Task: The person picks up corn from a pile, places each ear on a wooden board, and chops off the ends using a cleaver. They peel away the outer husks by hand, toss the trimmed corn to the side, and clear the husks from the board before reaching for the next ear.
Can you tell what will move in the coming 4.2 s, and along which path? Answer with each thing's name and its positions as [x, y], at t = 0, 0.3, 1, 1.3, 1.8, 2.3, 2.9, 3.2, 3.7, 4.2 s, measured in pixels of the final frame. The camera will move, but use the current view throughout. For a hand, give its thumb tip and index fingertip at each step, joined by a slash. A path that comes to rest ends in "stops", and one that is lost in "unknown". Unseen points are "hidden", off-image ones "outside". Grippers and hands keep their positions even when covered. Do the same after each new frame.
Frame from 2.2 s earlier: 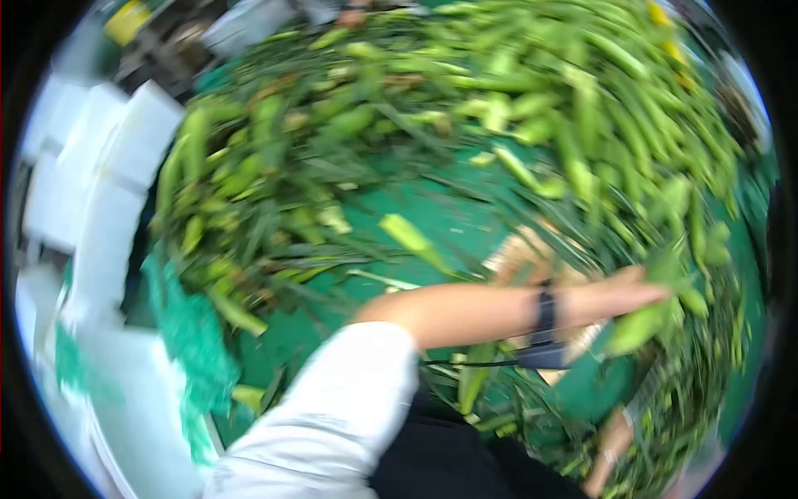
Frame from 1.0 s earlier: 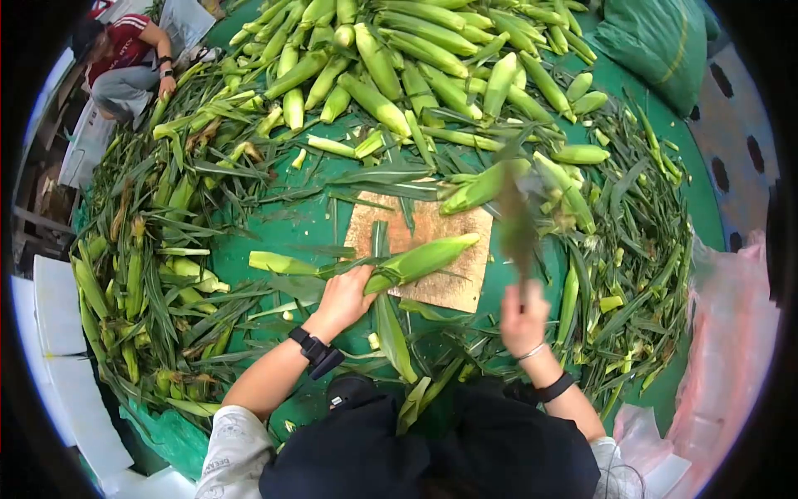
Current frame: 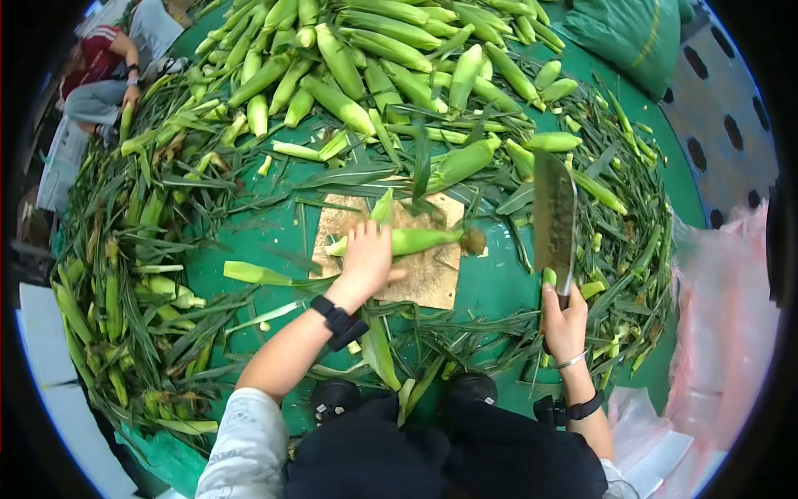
steel cleaver: [554, 222] [489, 176] [326, 274] [485, 257] [456, 218] [329, 307] [452, 264] [435, 211] [416, 257] [492, 188]
square wooden cutting board: [389, 247] [389, 247] [389, 247] [389, 247] [378, 253] [357, 270] stops
green ear of corn: [399, 242] [387, 259] hidden hidden hidden hidden hidden hidden hidden hidden
green ear of corn: hidden hidden [110, 304] [110, 304] [110, 304] [106, 287] [345, 288] [334, 278] [322, 289] [324, 256]
left hand: [406, 267]/[392, 234] [369, 283]/[360, 256] [249, 217]/[245, 214] [243, 257]/[239, 253] [328, 270]/[310, 260] [117, 293]/[102, 278] [354, 291]/[349, 260] [334, 301]/[320, 272] [326, 318]/[318, 287] [309, 260]/[314, 253]
right hand: [547, 283]/[548, 287] [475, 273]/[485, 276] [363, 327]/[376, 331] [486, 317]/[498, 311] [451, 273]/[459, 264] [380, 335]/[387, 330] [441, 321]/[448, 321] [428, 262]/[435, 266] [435, 298]/[449, 300] [443, 270]/[446, 281]

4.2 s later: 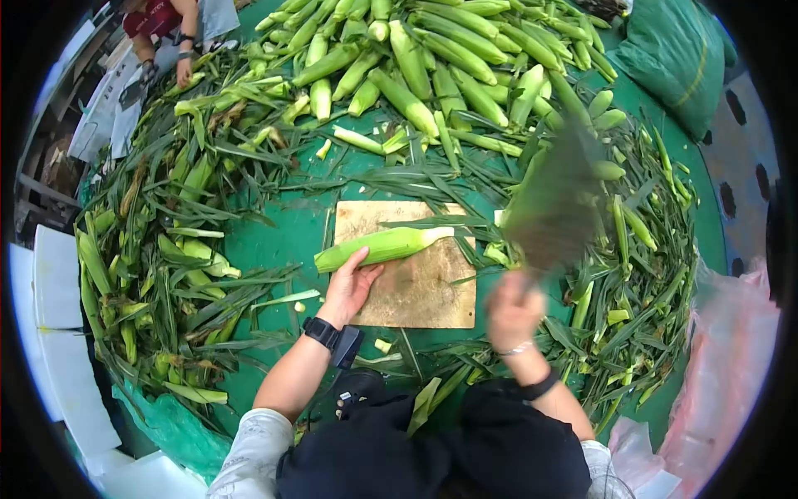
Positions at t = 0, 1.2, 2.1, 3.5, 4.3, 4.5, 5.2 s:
steel cleaver: [555, 206] [430, 309] [461, 268] [480, 192] [421, 304] [473, 265] [420, 293]
green ear of corn: hidden [237, 167] [392, 285] [431, 337] [410, 81] stops
green ear of corn: hidden hidden hidden hidden [183, 167] [286, 185] [406, 271]
left hand: [363, 248]/[367, 242] [241, 195]/[227, 183] [394, 308]/[388, 263] [449, 339]/[446, 321] [193, 180]/[191, 164] [286, 206]/[282, 187] [399, 301]/[382, 282]
right hand: [501, 275]/[500, 286] [475, 360]/[488, 351] [475, 319]/[483, 330] [464, 281]/[472, 272] [477, 351]/[474, 342] [499, 325]/[505, 316] [465, 347]/[477, 339]

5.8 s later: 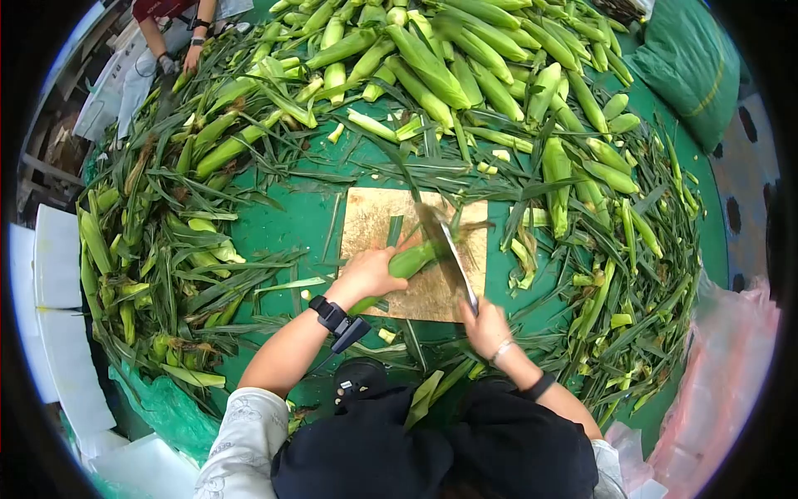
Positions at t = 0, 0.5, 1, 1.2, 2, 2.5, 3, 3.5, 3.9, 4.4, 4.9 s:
steel cleaver: [446, 249] [693, 190] [541, 279] [611, 279] [496, 293] [502, 222] [450, 258] [568, 228] [563, 289] [584, 304] [496, 287]
green ear of corn: [397, 268] [398, 235] [394, 177] [382, 5] hidden hidden hidden hidden hidden hidden hidden
green ear of corn: [232, 148] [232, 148] [232, 148] [232, 148] [404, 262] [397, 294] [379, 272] [405, 250] [385, 146] hidden hidden
green ear of corn: hidden hidden hidden hidden [214, 171] [214, 171] [214, 171] [214, 171] [214, 171] [225, 170] [422, 216]
left hand: [403, 284]/[392, 254] [376, 230]/[374, 222] [366, 155]/[371, 156] [324, 49]/[341, 48] [425, 223]/[421, 231] [416, 283]/[408, 273] [389, 284]/[378, 248] [363, 240]/[370, 239] [359, 124]/[360, 125] [225, 176]/[226, 162] [420, 238]/[408, 192]
right hand: [472, 300]/[482, 306] [619, 271]/[605, 282] [531, 321]/[531, 330] [597, 331]/[598, 335] [512, 354]/[526, 361] [513, 262]/[525, 271] [470, 308]/[479, 323] [517, 298]/[516, 307] [544, 336]/[544, 350] [576, 358]/[580, 363] [510, 340]/[519, 353]

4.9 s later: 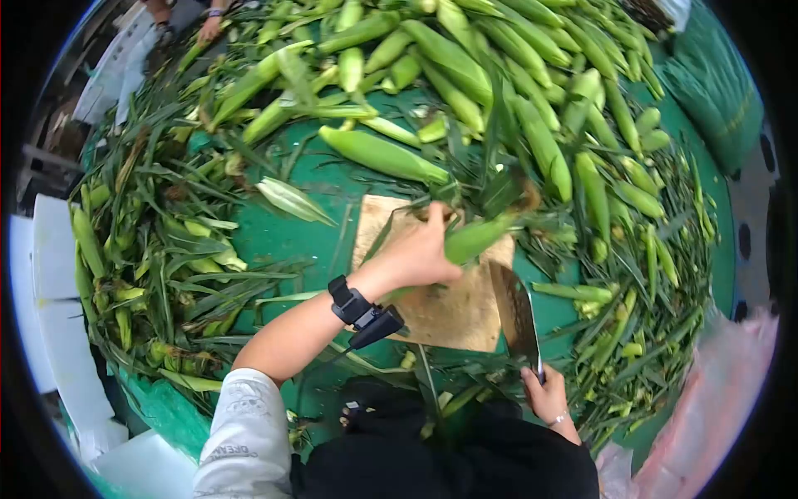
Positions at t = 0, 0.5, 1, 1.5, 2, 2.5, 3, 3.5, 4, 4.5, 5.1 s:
steel cleaver: [516, 314] [633, 204] [563, 307] [692, 273] [548, 308] [436, 321] [631, 304] [584, 316] [508, 291] [654, 219] [494, 266]
green ear of corn: [451, 249] [415, 307] [376, 334] [457, 301] [390, 322] [388, 355] [561, 39] hidden hidden hidden hidden
green ear of corn: [384, 155] [384, 155] [384, 155] [384, 155] [384, 155] [384, 155] [384, 155] [459, 204] [426, 265] [436, 257] [387, 308]
left hand: [444, 266]/[433, 210] [415, 310]/[414, 273] [414, 316]/[408, 273] [438, 252]/[425, 235] [366, 277]/[356, 260] [392, 360]/[383, 347] [461, 124]/[465, 86] [437, 166]/[431, 167] [383, 235]/[390, 245] [410, 302]/[400, 262] [352, 348]/[351, 310]
right hand: [525, 371]/[532, 384] [573, 333]/[577, 343] [560, 357]/[564, 371] [630, 367]/[619, 371] [539, 358]/[539, 369] [458, 377]/[470, 378] [608, 358]/[606, 367] [568, 373]/[570, 380] [508, 348]/[510, 354] [581, 344]/[585, 348] [508, 331]/[519, 339]

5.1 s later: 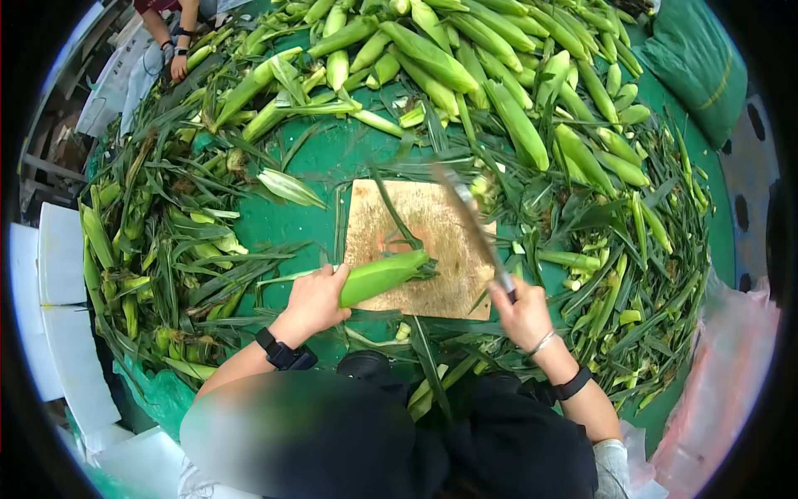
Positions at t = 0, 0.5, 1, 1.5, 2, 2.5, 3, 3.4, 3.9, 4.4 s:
steel cleaver: [471, 225] [611, 244] [576, 250] [531, 257] [594, 146] [552, 212] [489, 271] [507, 243] [510, 252] hidden
green ear of corn: [378, 277] [377, 149] hidden hidden hidden hidden hidden hidden hidden hidden
green ear of corn: [97, 237] [97, 237] [134, 216] [165, 201] [410, 245] [421, 248] [412, 268] [421, 295] [368, 14] hidden
left hand: [345, 315]/[343, 277] [406, 187]/[393, 160] unknown
right hand: [490, 285]/[504, 296] [603, 286]/[605, 295] unknown

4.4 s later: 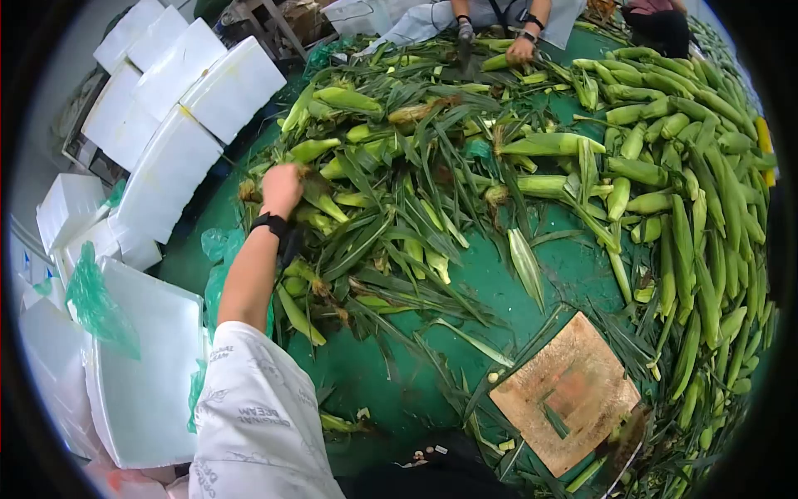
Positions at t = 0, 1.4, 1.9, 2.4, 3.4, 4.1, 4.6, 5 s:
steel cleaver: hidden [617, 419] [649, 430] [649, 438] [561, 421] [592, 428] [575, 424] [657, 475]
green ear of corn: hidden [564, 387] [635, 444] [578, 427] [580, 315] [542, 387] [544, 420] hidden
long green corn husk: hidden hidden hidden hidden [550, 378] [665, 415] stops

